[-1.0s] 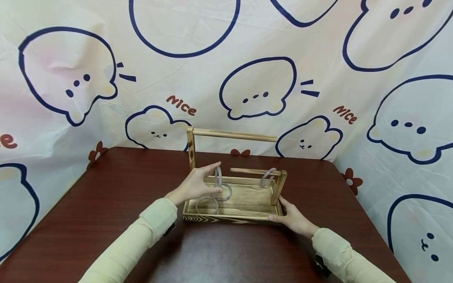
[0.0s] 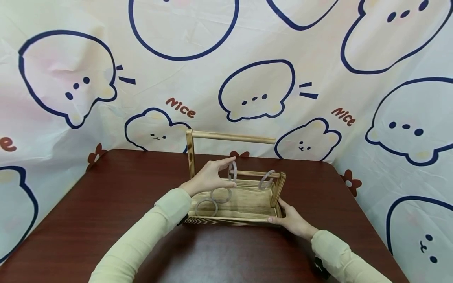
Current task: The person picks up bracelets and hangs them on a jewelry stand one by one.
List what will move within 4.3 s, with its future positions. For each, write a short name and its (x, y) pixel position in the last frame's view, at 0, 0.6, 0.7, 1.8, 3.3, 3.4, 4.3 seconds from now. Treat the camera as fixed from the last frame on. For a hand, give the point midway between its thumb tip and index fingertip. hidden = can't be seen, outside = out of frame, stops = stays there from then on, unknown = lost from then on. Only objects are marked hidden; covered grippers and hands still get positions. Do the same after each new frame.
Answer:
translucent pale bangle: (233, 171) (243, 173) (244, 173) (247, 177) stops
left hand: (232, 171) (243, 172) (244, 173) (246, 176) (232, 168) (229, 168) (208, 196)

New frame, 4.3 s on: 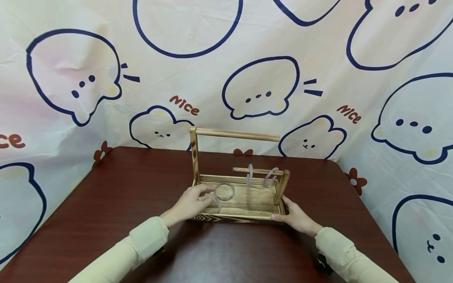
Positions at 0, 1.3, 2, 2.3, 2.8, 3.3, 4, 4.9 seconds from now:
left hand: (211, 194) (189, 188) (190, 197) stops
right hand: (271, 203) (273, 207) (262, 208) (254, 206) (239, 203) (226, 197) (215, 192) (220, 193)

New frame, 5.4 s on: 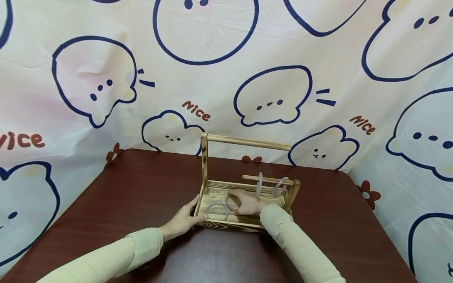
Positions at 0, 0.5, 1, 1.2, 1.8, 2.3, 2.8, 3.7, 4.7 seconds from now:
translucent pale bangle: (234, 202) (235, 203) (235, 203) (233, 204) (223, 202) (221, 202) (219, 197) (232, 190) (280, 167)
right hand: (227, 201) (228, 202) (228, 202) (225, 202) (214, 200) (211, 202) (210, 196) (224, 190) (274, 165)

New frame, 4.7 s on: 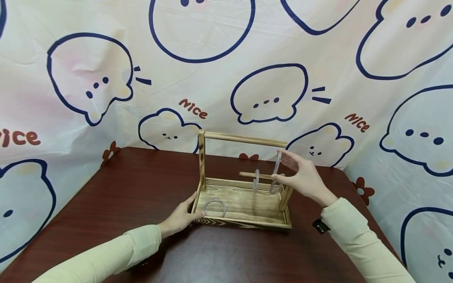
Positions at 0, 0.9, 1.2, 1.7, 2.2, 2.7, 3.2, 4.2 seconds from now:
translucent pale bangle: (277, 164) (292, 151) (289, 145) (284, 142) (274, 139) (265, 137) (257, 135) (242, 133)
right hand: (270, 162) (286, 150) (283, 145) (277, 141) (267, 139) (258, 137) (250, 136) (235, 134)

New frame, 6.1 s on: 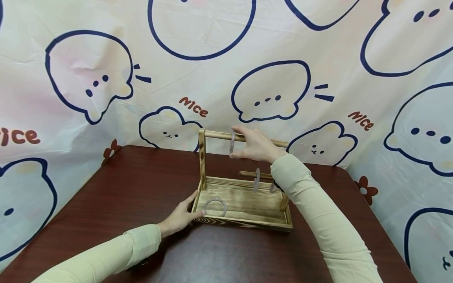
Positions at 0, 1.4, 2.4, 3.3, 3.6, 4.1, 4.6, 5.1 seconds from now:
right hand: (225, 141) (229, 130) (225, 182) (222, 199) (218, 200) (211, 206) (212, 204) (212, 202)

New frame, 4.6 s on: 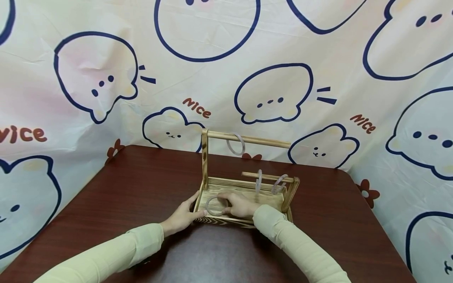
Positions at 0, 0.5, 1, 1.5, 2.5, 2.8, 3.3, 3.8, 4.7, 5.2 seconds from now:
translucent pale bangle: (217, 206) (218, 205) (218, 205) (217, 206) (217, 200) (216, 191) (211, 185) (213, 185) (226, 176) (243, 170)
right hand: (214, 204) (214, 203) (210, 203) (210, 204) (209, 197) (209, 190) (204, 184) (205, 186) (217, 176) (236, 168)

